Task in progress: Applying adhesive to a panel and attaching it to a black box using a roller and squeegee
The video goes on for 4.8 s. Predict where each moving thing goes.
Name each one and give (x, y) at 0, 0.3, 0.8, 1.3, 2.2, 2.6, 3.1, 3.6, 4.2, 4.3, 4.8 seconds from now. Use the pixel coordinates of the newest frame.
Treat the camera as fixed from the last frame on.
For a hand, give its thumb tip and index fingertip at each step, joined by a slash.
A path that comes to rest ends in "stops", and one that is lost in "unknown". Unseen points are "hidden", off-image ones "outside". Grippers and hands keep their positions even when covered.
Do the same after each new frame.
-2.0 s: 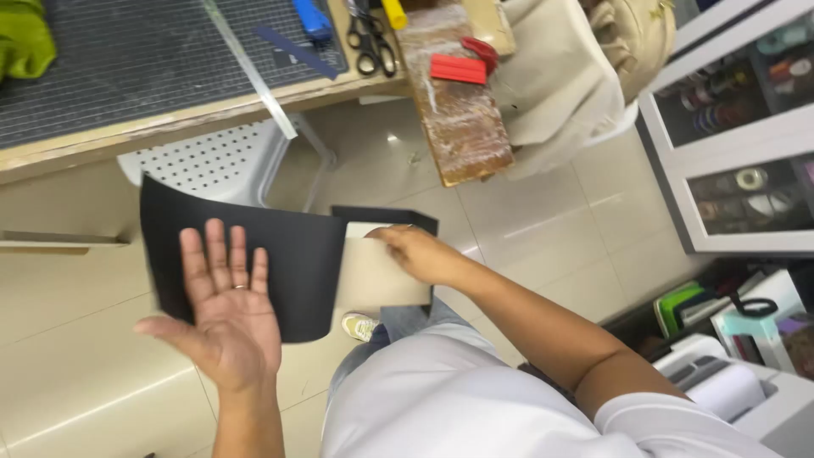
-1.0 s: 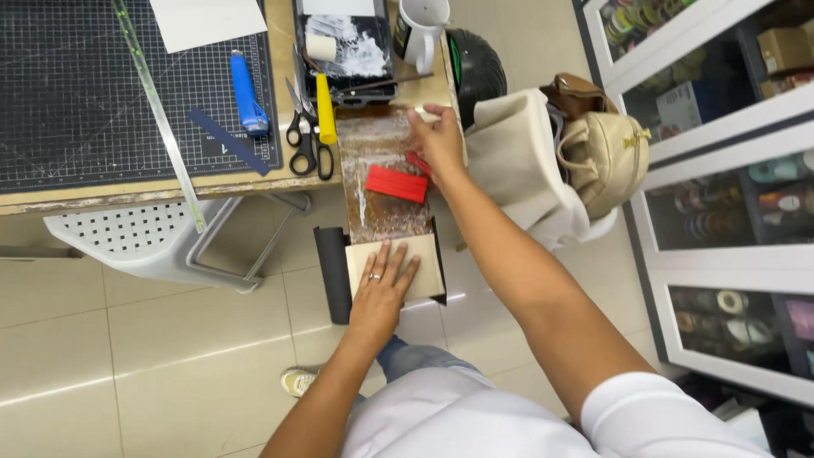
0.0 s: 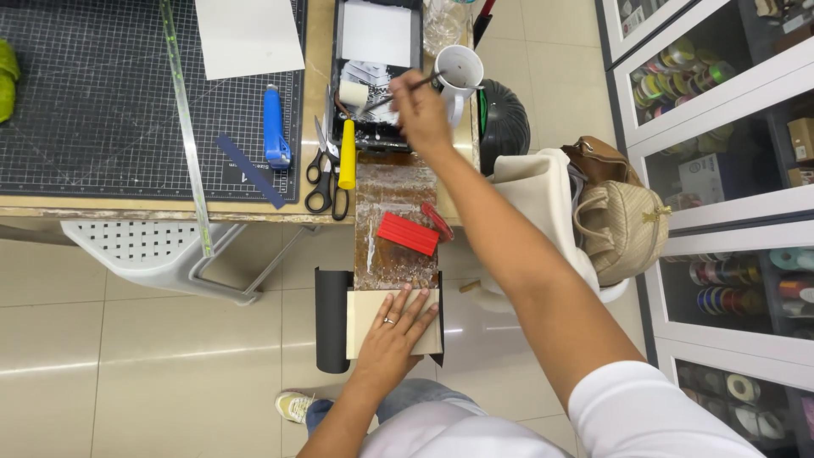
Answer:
thin dark glue brush: (404, 90) (418, 107) (419, 97) (504, 241) (472, 343) (468, 335) (471, 352) (467, 366) (472, 389) (475, 393) (467, 373)
left hand: (421, 355)/(437, 306) (420, 356)/(438, 306) (420, 360)/(437, 313) (417, 359)/(440, 323) (410, 357)/(437, 333) (410, 355)/(437, 332) (409, 357)/(424, 329) (407, 360)/(415, 334) stops
right hand: (397, 80)/(393, 95) (402, 102)/(411, 112) (411, 90)/(418, 99) (497, 221)/(492, 238) (465, 324)/(457, 332) (462, 316)/(455, 325) (464, 331)/(456, 339) (458, 349)/(456, 356) (462, 370)/(459, 382) (466, 374)/(462, 388) (452, 351)/(451, 360)

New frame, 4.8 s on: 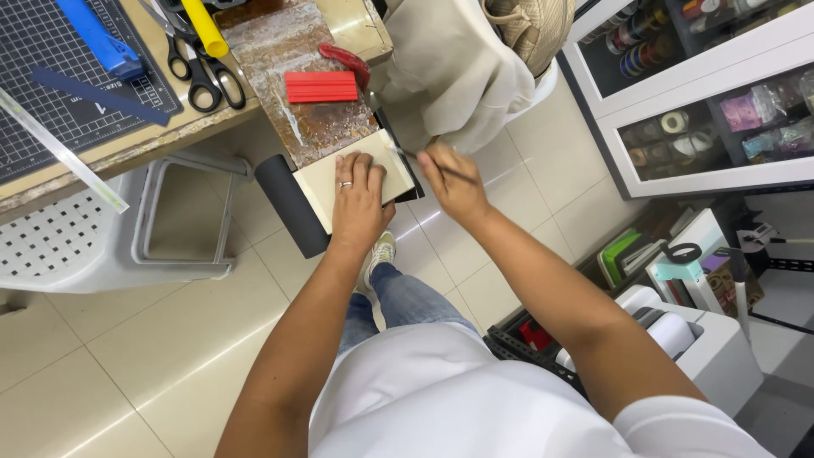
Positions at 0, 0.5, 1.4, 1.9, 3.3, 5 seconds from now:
thin dark glue brush: (440, 167) (457, 181) (418, 13) outside stops
red squeegee: (320, 87) (320, 87) (320, 87) (320, 87) (404, 123) (391, 155)
left hand: (388, 206)/(382, 175) (390, 207)/(383, 174) (393, 201)/(380, 164) (393, 204)/(382, 170) (399, 200)/(388, 163) (391, 196)/(374, 158)
right hand: (418, 155)/(422, 168) (442, 171)/(443, 186) outside/(399, 3) (292, 32)/(305, 32) (402, 127)/(399, 122) (405, 164)/(393, 154)

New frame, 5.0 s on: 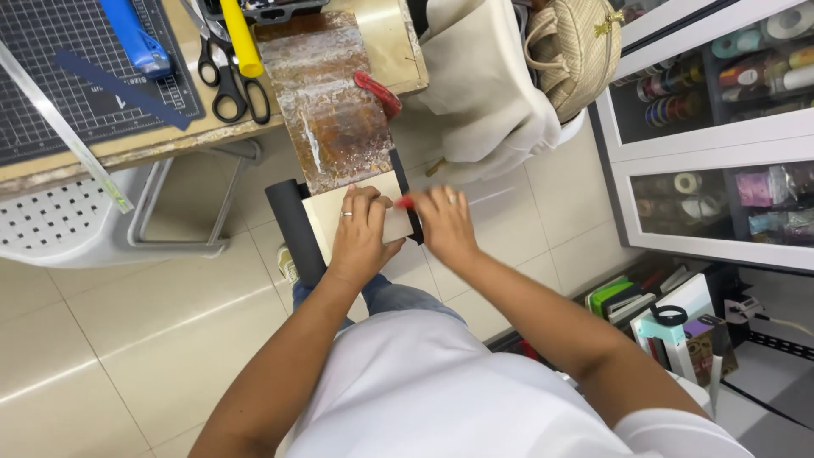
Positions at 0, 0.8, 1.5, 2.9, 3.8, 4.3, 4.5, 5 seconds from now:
red squeegee: (406, 202) (411, 200) (397, 191) (400, 181) (407, 197) (410, 215) (422, 241) (419, 235)
left hand: (399, 242)/(389, 207) (223, 74)/(186, 26) outside (201, 62)/(184, 36) (390, 253)/(393, 225) (391, 255)/(392, 233) stops
right hand: (419, 215)/(408, 203) (415, 206)/(412, 197) (399, 198)/(404, 188) (410, 191)/(409, 167) (425, 202)/(413, 190) (425, 219)/(413, 207) (436, 239)/(424, 231) (432, 234)/(421, 226)

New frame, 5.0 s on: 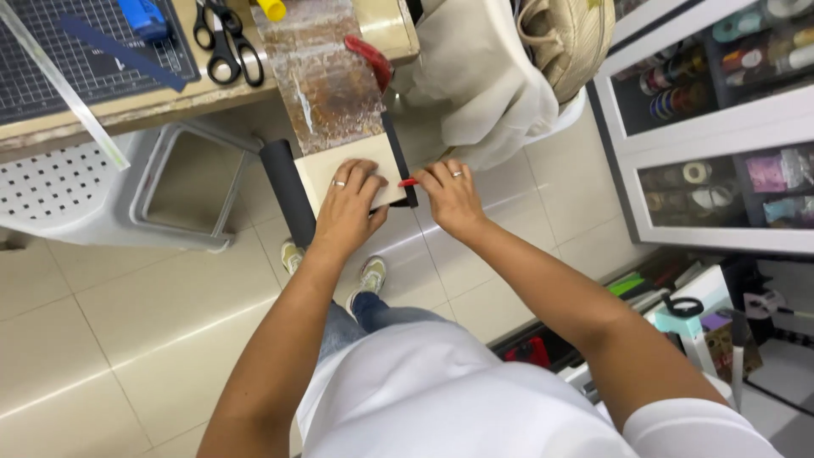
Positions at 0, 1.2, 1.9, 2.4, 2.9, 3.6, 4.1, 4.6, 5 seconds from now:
red squeegee: (410, 182) (402, 168) (390, 127) (405, 179) (398, 146) (342, 96) stops
yellow-handled glue roller: (271, 6) (271, 6) (271, 6) (271, 6) (271, 6) outside outside outside outside
left hand: (384, 208)/(382, 185) (382, 210)/(382, 185) (383, 211)/(382, 188) (381, 208)/(381, 185) (380, 209)/(384, 184) outside outside (198, 0)/outside (254, 145)/(259, 138)
right hand: (424, 184)/(412, 176) (415, 173)/(403, 163) (402, 124)/(391, 118) (420, 179)/(405, 170) (403, 152)/(394, 134) outside outside outside outside

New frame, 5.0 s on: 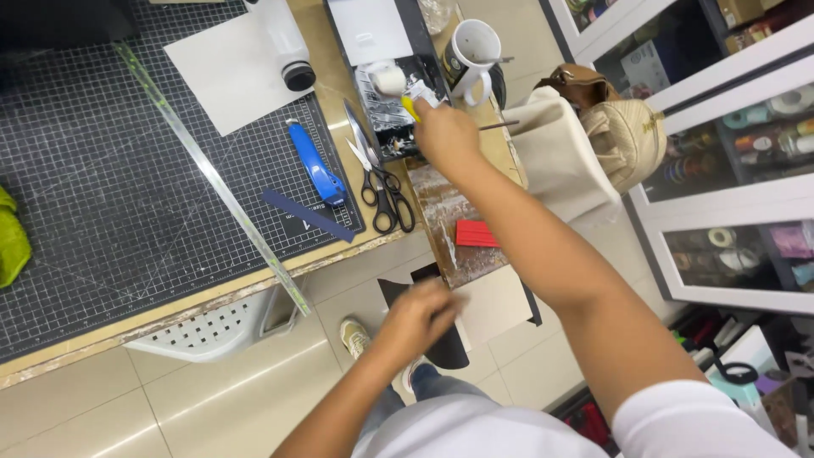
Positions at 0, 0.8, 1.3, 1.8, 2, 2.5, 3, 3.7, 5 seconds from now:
yellow-handled glue roller: (408, 104) (401, 111) (437, 166) (576, 409) (563, 383) (554, 416) (545, 419) (549, 426) (574, 386)
left hand: (458, 313)/(462, 307) (473, 392)/(450, 352) (487, 346)/(459, 319) (486, 338)/(457, 315) (491, 340)/(460, 315) (490, 343)/(463, 321) (488, 346)/(468, 324) (483, 342)/(463, 321) (484, 337)/(458, 316)
right hand: (423, 126)/(419, 111) (411, 114)/(409, 99) (433, 156)/(428, 139) (571, 408)/(561, 388) (537, 363)/(531, 339) (537, 394)/(527, 368) (538, 408)/(531, 382) (544, 417)/(535, 390) (561, 375)/(552, 352)

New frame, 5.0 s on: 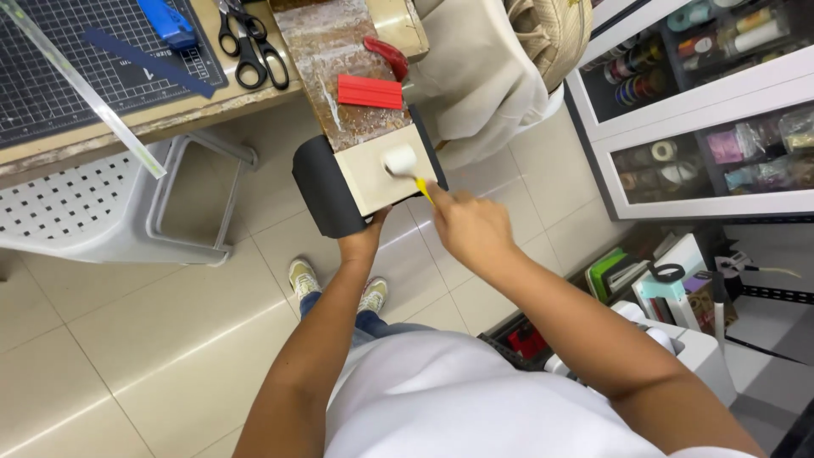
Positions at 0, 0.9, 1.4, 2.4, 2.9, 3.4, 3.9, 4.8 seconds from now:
yellow-handled glue roller: (421, 184) (450, 183) (458, 193) (459, 202) (458, 186) (445, 159) (478, 139) (478, 146)
right hand: (439, 210)/(432, 190) (468, 208)/(460, 189) (476, 217)/(467, 199) (478, 223)/(469, 204) (476, 210)/(468, 191) (466, 189)/(460, 169) (507, 152)/(489, 141) (505, 155)/(490, 146)

